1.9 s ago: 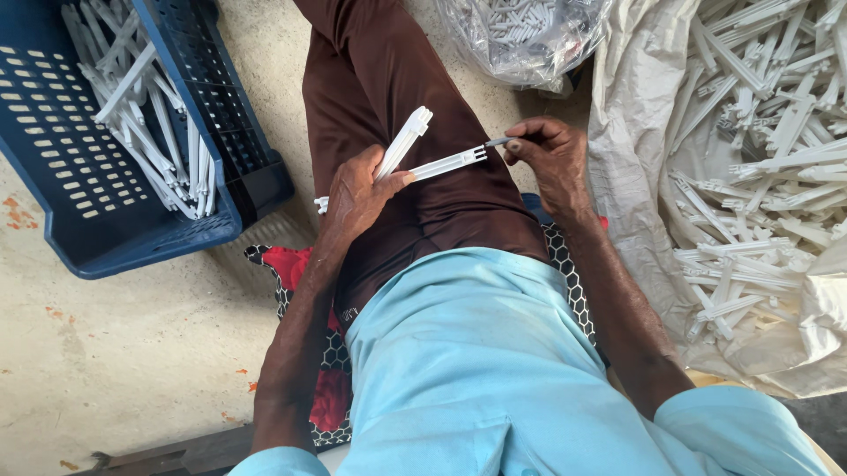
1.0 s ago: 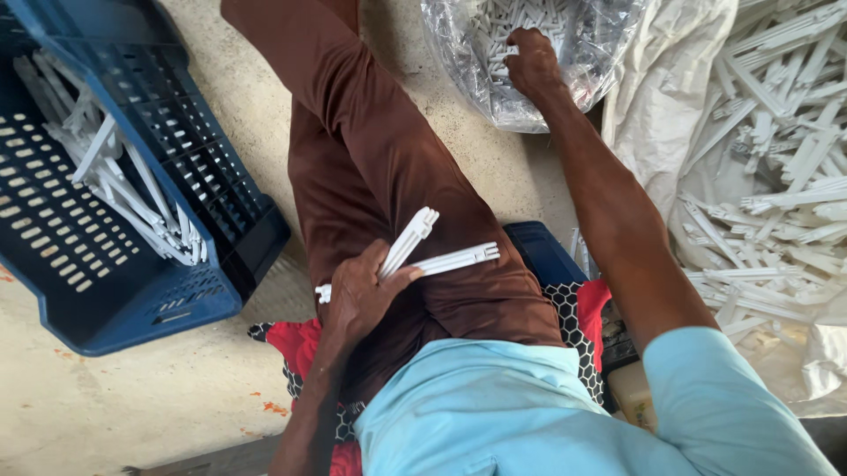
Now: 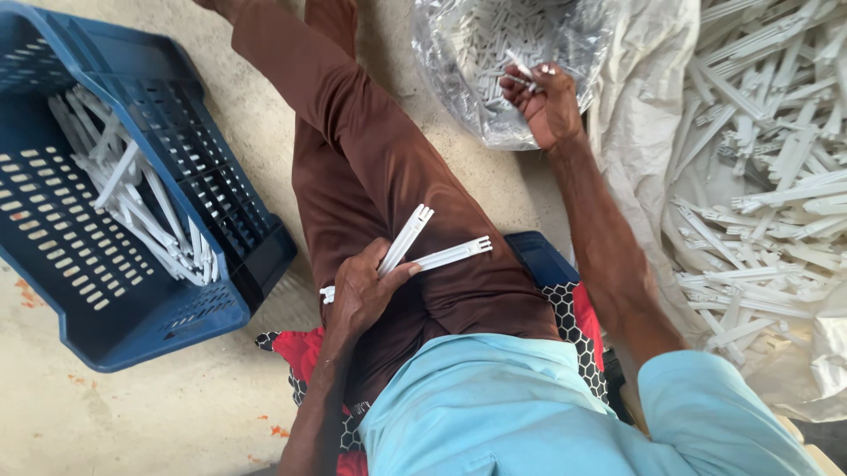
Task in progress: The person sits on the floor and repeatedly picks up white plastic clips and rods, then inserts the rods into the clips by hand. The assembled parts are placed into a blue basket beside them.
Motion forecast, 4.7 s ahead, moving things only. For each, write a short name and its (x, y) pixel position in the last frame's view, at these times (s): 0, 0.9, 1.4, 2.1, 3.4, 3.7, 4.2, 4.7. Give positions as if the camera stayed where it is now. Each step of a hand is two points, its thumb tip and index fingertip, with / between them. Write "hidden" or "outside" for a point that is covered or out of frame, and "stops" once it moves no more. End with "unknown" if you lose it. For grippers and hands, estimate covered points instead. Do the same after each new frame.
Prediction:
long white plastic clip: (406, 268) (404, 295) (401, 296) (401, 293) stops
long white plastic clip: (384, 268) (385, 295) (381, 298) (378, 298) stops
handful of small white rods: (525, 74) (546, 225) (524, 259) (540, 265) (520, 257) hidden hidden hidden
left hand: (416, 267)/(390, 269) (414, 291)/(386, 294) (412, 288)/(380, 294) (415, 288)/(384, 292) (420, 285)/(380, 288) stops
right hand: (533, 71)/(535, 71) (553, 211)/(544, 196) (503, 263)/(496, 256) (541, 244)/(542, 244) (489, 261)/(492, 256) (485, 245)/(496, 259) (481, 248)/(493, 248) (487, 256)/(493, 256)

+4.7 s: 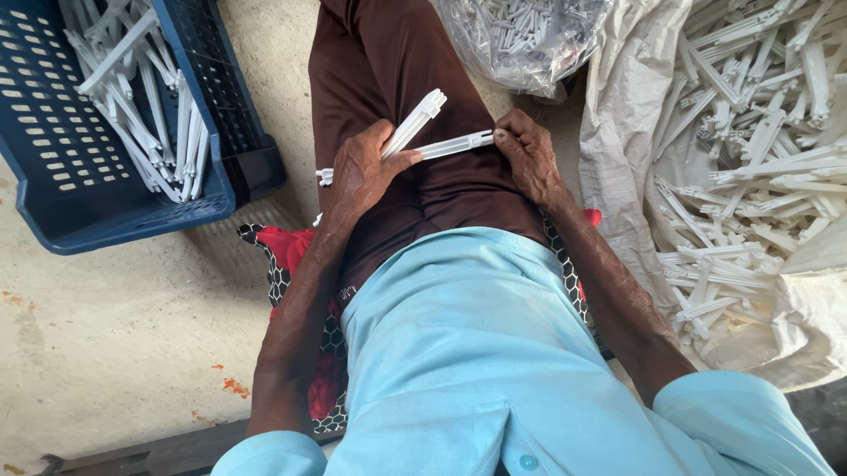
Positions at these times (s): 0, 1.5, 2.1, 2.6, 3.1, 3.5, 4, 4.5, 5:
right hand: (497, 130)/(500, 140) (489, 132)/(499, 140) (480, 125)/(492, 140) (475, 125)/(492, 141) (478, 116)/(496, 136) (475, 124)/(493, 138) (474, 118)/(493, 136) (474, 121)/(494, 138) (474, 132)/(490, 127)

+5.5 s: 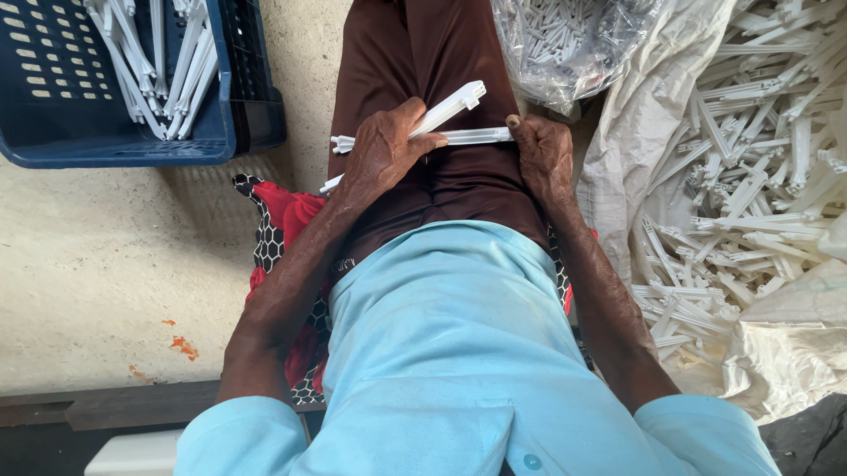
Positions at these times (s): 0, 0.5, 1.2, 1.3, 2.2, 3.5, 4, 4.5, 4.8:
long white plastic clip: (423, 139) (424, 138) (124, 35) hidden hidden hidden hidden hidden hidden
long white plastic clip: (404, 138) (405, 136) (122, 4) outside (439, 120) (431, 116) stops
handful of small white rods: hidden hidden (609, 173) (610, 168) (576, 136) hidden hidden hidden hidden
left hand: (446, 140)/(416, 136) (449, 138)/(417, 133) outside outside (464, 109)/(437, 119) (452, 116)/(426, 121) stops
right hand: (511, 115)/(526, 147) (515, 125)/(527, 142) (625, 149)/(620, 153) (628, 144)/(616, 146) (589, 115)/(579, 113) (524, 116)/(531, 108) (521, 103)/(522, 123) (522, 105)/(523, 119) (527, 97)/(522, 121)

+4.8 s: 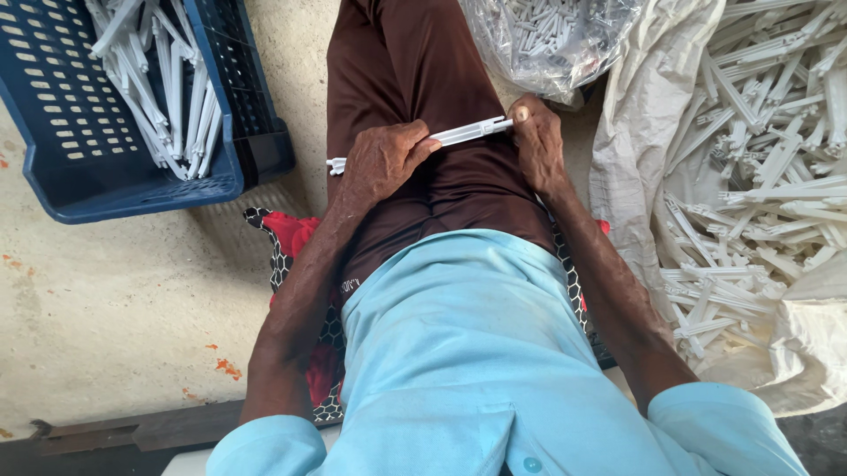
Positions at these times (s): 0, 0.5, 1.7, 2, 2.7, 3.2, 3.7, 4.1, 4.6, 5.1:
right hand: (513, 107)/(514, 129) (516, 112)/(513, 127) (502, 104)/(512, 127) (502, 114)/(512, 132) (511, 116)/(516, 126) (504, 120)/(513, 125) (500, 116)/(513, 123) (495, 105)/(513, 130) (492, 107)/(508, 130) (491, 112)/(507, 129)

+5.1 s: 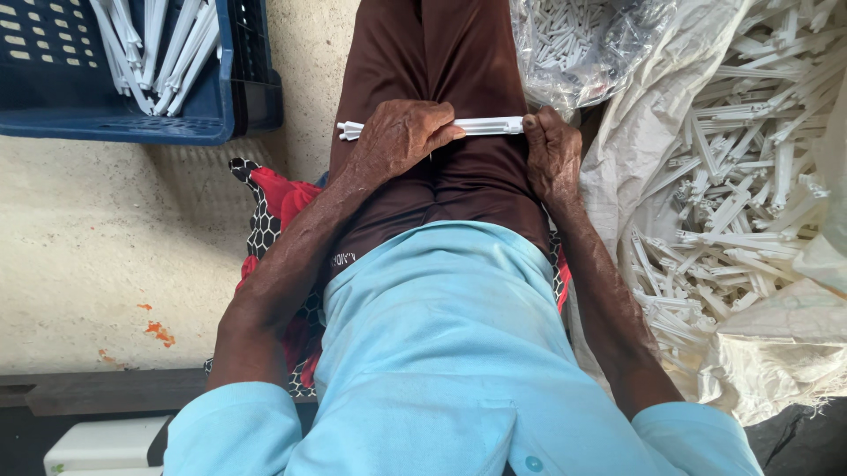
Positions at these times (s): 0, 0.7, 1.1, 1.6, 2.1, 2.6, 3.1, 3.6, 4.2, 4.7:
long white plastic clip: (431, 127) (431, 130) (333, 48) hidden hidden hidden hidden hidden hidden hidden
long white plastic clip: hidden hidden hidden hidden hidden hidden (742, 211) (597, 146) (473, 80) (451, 75)
long white plastic clip: hidden hidden hidden hidden hidden hidden (828, 184) (756, 72) (606, 79) (539, 93)
left hand: (463, 135)/(431, 134) (463, 137)/(431, 137) (347, 44)/(321, 44) (413, 16)/outside (480, 51)/outside (490, 38)/outside (524, 30)/outside (579, 166)/(586, 161) (460, 52)/(479, 12) (447, 74)/(450, 79)
right hand: (526, 114)/(533, 135) (526, 107)/(536, 140) (641, 151)/(623, 159) (721, 197)/(713, 204) (715, 133)/(740, 126) (698, 164)/(700, 170) (751, 193)/(742, 207) (668, 106)/(637, 117) (528, 131)/(524, 134) (482, 148)/(479, 159)

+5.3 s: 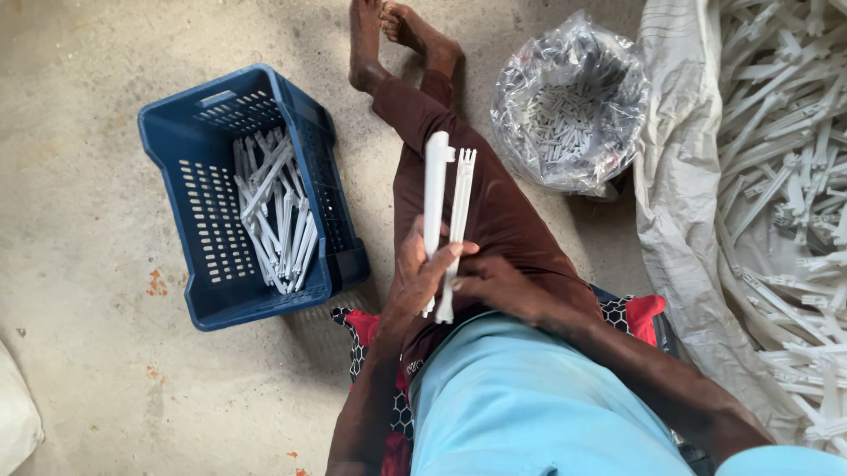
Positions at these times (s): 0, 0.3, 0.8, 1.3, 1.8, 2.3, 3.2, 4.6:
long white plastic clip: (457, 234) (428, 235) (445, 242) (440, 239) (441, 239) stops
long white plastic clip: (433, 222) (406, 228) (431, 231) stops
left hand: (458, 241)/(447, 234) (426, 239)/(423, 229) (448, 239)/(445, 233) (442, 238)/(436, 236) (445, 238)/(437, 236) (446, 239)/(429, 245) (450, 234)/(440, 232) (450, 236)/(433, 238)
right hand: (458, 281)/(455, 281) (547, 216)/(550, 199) (562, 200)/(549, 194) (539, 208)/(536, 201) (515, 212)/(516, 205) (514, 213)/(518, 205) (513, 210)/(521, 214) (516, 206)/(525, 226)

